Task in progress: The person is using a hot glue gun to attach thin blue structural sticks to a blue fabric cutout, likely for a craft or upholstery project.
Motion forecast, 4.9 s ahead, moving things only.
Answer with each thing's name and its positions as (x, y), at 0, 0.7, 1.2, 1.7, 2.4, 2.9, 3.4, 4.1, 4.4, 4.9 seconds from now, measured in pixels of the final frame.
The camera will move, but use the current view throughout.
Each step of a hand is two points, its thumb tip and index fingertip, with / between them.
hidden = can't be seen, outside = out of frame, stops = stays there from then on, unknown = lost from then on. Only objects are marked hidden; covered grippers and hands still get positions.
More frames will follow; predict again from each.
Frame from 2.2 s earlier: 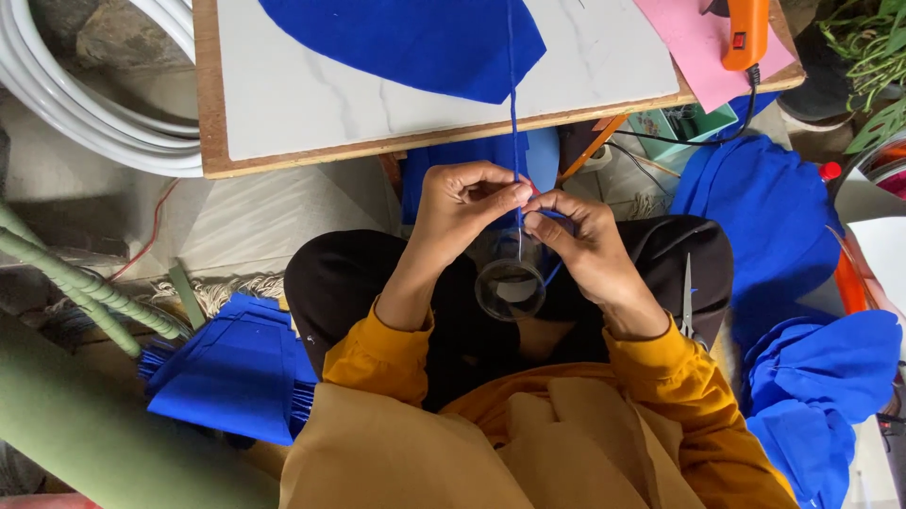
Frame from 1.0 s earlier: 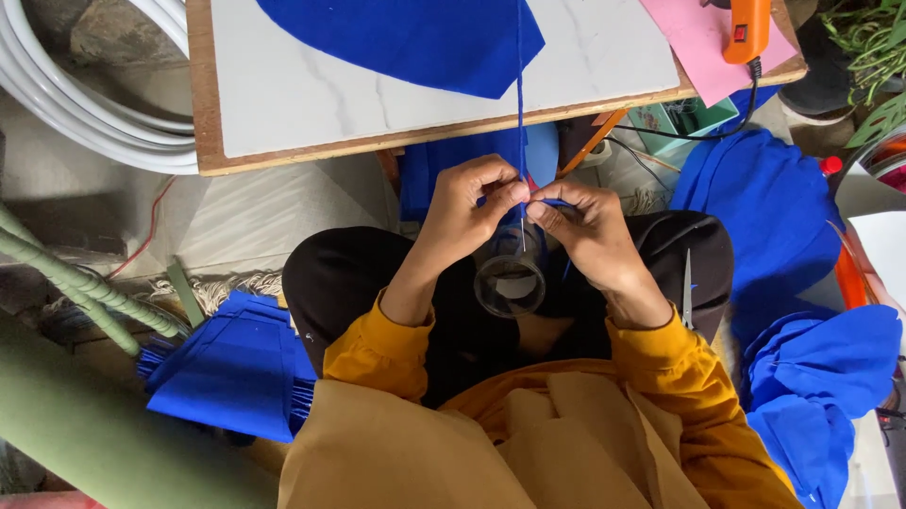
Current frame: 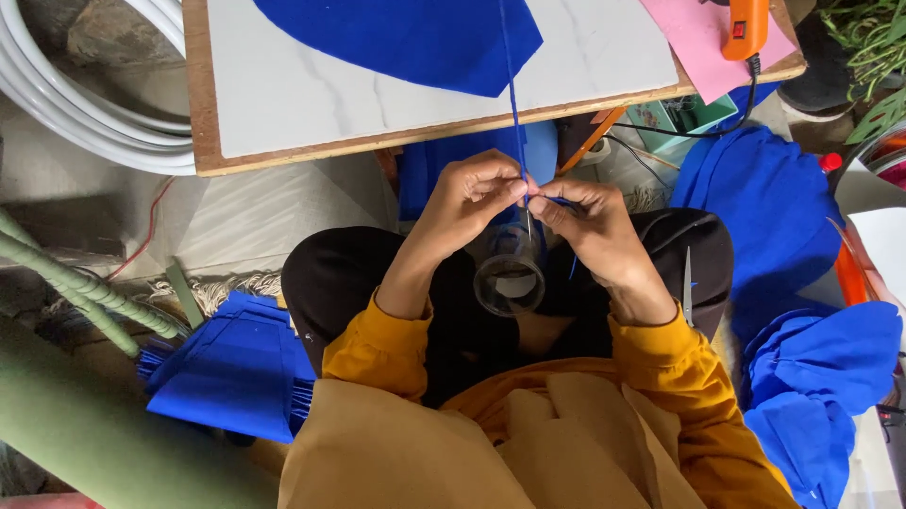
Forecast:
blue wrapped wire stick: (514, 110) (531, 109) (534, 105) (538, 102) (551, 100) (552, 105) (538, 109) (556, 105) (550, 105) (542, 106)
narrow blue fabric strip: (563, 202) (562, 205) (558, 208) (581, 267) (584, 266) (586, 265) (543, 196) (578, 203) (567, 198) (548, 191)
left hand: (522, 180)/(524, 193) (525, 180)/(525, 191) (534, 170)/(525, 176) (529, 180)/(538, 181) (533, 175)/(535, 172) (534, 181)/(542, 179) (532, 175)/(539, 173) (537, 172)/(550, 173) (544, 185)/(548, 182) (537, 175)/(543, 176)
right hand: (529, 198)/(524, 207) (537, 193)/(530, 203) (531, 194)/(528, 193) (538, 190)/(530, 199) (534, 189)/(532, 190) (545, 192)/(537, 197) (547, 189)/(544, 185) (546, 194)/(552, 195) (545, 194)/(542, 195) (555, 192)/(552, 187)

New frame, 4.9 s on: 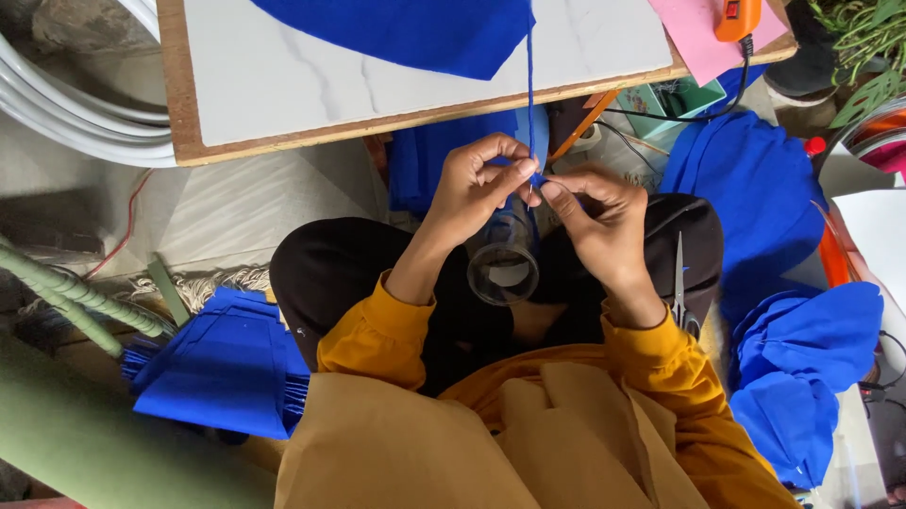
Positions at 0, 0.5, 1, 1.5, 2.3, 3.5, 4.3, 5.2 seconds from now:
blue wrapped wire stick: (531, 93) (531, 89) (520, 95) (522, 95) (521, 90) (536, 101) (540, 112) (559, 116)
black-handled scissors: (679, 290) (679, 290) (679, 290) (679, 290) (679, 290) (679, 290) (671, 286) (602, 298)
narrow blue fabric strip: (539, 181) (559, 207) (570, 191) (540, 182) (568, 186) (566, 197) (588, 188) (631, 221)
left hand: (527, 164)/(533, 165) (537, 162)/(533, 155) (537, 170)/(541, 173) (530, 164)/(533, 168) (539, 161)/(542, 162) (536, 165)/(540, 167) (552, 176)/(550, 171) (580, 200)/(579, 195)
right hand: (546, 182)/(543, 176) (540, 180)/(539, 175) (546, 183)/(544, 185) (551, 179)/(545, 174) (547, 178)/(546, 178) (540, 190)/(545, 187) (675, 327)/(678, 314) (574, 348)/(588, 296)

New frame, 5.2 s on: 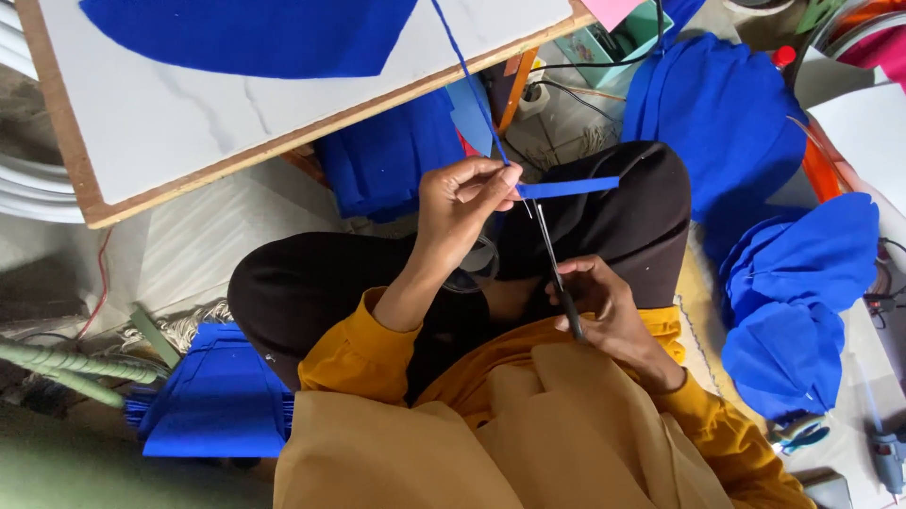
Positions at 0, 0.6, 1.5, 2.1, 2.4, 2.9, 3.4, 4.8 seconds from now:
blue wrapped wire stick: (474, 91) (538, 108) (448, 73) (463, 71) (482, 77) (505, 81) (484, 79) (521, 82)
black-handled scissors: (556, 271) (580, 254) (634, 241) (641, 248) stops
narrow blue fabric strip: (569, 187) (618, 224) (555, 216) stops
left hand: (514, 174)/(516, 168) (562, 199)/(562, 196) (512, 171)/(511, 162) (527, 177)/(527, 170) (524, 173)/(526, 165) (534, 178)/(535, 172) (528, 176)/(530, 168) (531, 181)/(539, 167)
right hand: (552, 321)/(559, 266) (564, 302)/(580, 253) (636, 272)/(641, 262) (573, 184)/(565, 194) (567, 189)/(567, 175) (547, 187)/(547, 185) (561, 182)/(545, 176) (540, 190)/(537, 186)

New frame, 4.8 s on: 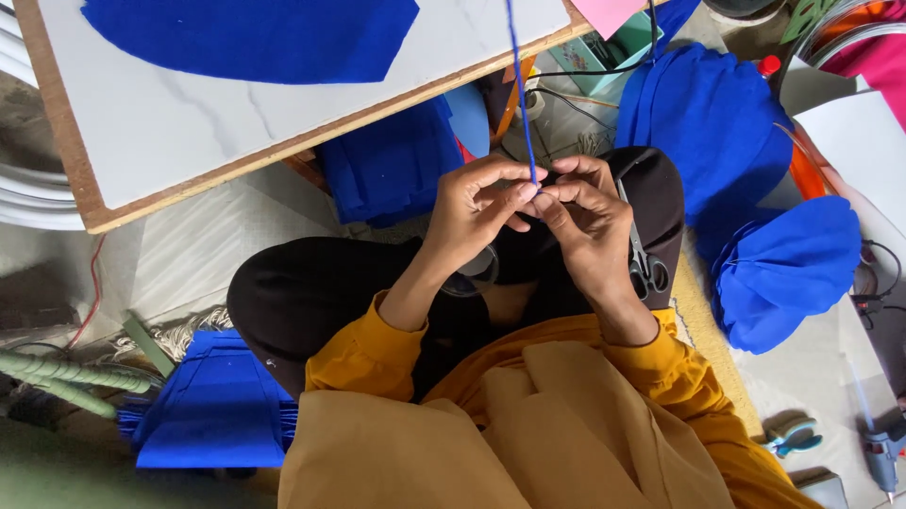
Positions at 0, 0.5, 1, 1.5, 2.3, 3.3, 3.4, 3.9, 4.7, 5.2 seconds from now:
blue wrapped wire stick: (521, 88) (442, 56) (282, 2) (269, 42) (301, 50) (292, 50) (291, 49) (294, 42) (250, 42) (238, 61)
orange hot glue gun: hidden outside outside outside (544, 130) (545, 142) (547, 138) (548, 144) outside outside
left hand: (531, 184)/(538, 171) (490, 166)/(493, 154) (430, 144)/(421, 131) (386, 121)/(385, 112) (389, 124)/(388, 102) (388, 122)/(389, 102) (389, 122)/(390, 103) (394, 119)/(391, 100) (394, 131)/(390, 119) (387, 126)/(383, 118)
right hand: (539, 193)/(536, 190) (535, 154)/(536, 153) outside (633, 37)/(626, 33) (543, 161)/(540, 146) (550, 176)/(552, 150) (549, 174)/(551, 148) (551, 175)/(553, 152) outside (567, 43)/(552, 15)

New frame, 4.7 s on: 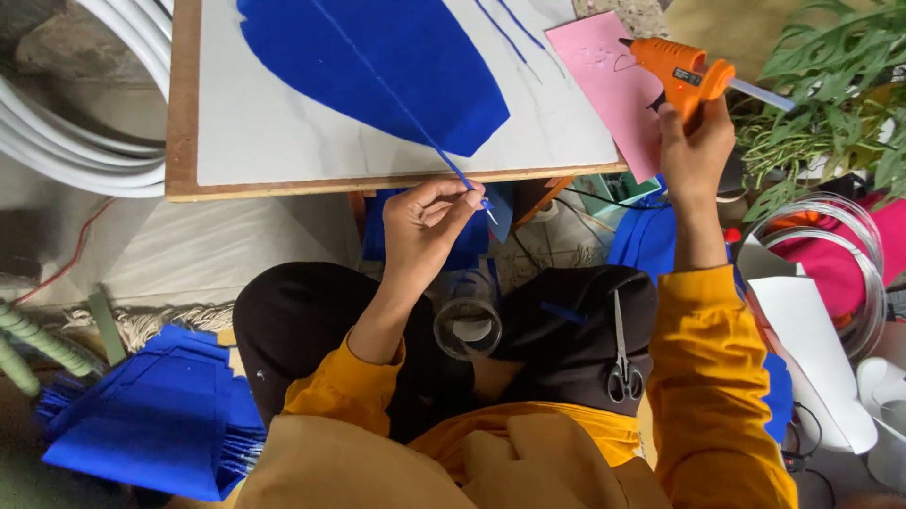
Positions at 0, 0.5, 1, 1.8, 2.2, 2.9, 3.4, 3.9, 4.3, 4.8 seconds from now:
blue wrapped wire stick: (392, 96) (378, 106) (357, 114) (336, 112) (335, 108) (427, 108) (505, 115) (326, 127) (329, 145) (315, 162)
left hand: (477, 202)/(476, 191) (476, 197)/(474, 189) (499, 206)/(496, 200) (505, 219)/(508, 214) (505, 230)/(506, 204) (411, 179)/(370, 157) (481, 217)/(486, 220) (494, 226)/(500, 219) (500, 236)/(506, 238) (510, 231)/(504, 233)
right hand: (672, 113)/(686, 94) (623, 183)/(618, 160) (510, 228)/(523, 220) (525, 234)/(523, 237) (527, 241)/(526, 242) (548, 255)/(538, 263) (550, 253)/(537, 257) (546, 255)/(538, 250) (552, 245)/(533, 242) (542, 235)/(540, 238)

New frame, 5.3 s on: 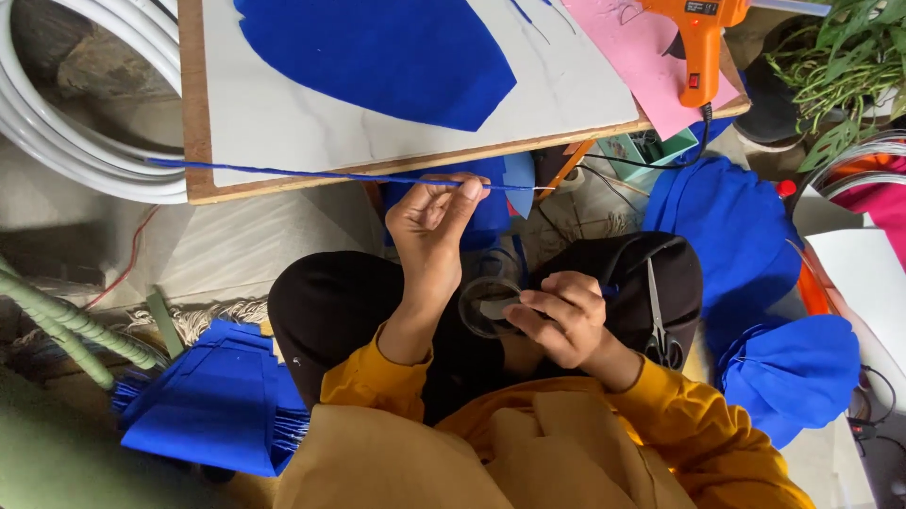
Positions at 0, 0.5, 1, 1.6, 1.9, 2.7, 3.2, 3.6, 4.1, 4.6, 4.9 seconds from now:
blue wrapped wire stick: (347, 175) (346, 151) (371, 119) (397, 102) (408, 98) (533, 157) (670, 180) (651, 118) (484, 24) (460, 31) (460, 31)
blue fabric petal cutout: (377, 49) (377, 49) (377, 49) (377, 49) (377, 49) (377, 49) (387, 77) (392, 91) (340, 51) stops
left hand: (476, 183)/(479, 193) (491, 194)/(498, 192) (509, 204)/(514, 201) (488, 180)/(495, 178) (500, 188)/(507, 184) (446, 168)/(457, 162) (405, 152)/(402, 134) (457, 131)/(429, 88) (441, 144)/(418, 111) stops
right hand: (511, 309)/(508, 307) (582, 226)/(574, 243) (533, 227)/(536, 217) (542, 235)/(545, 212) (539, 233)/(544, 221) (574, 242)/(577, 229) (677, 235)/(681, 214) (660, 195)/(669, 175) (554, 93)/(546, 77) (568, 67)/(553, 60) (568, 6)/outside

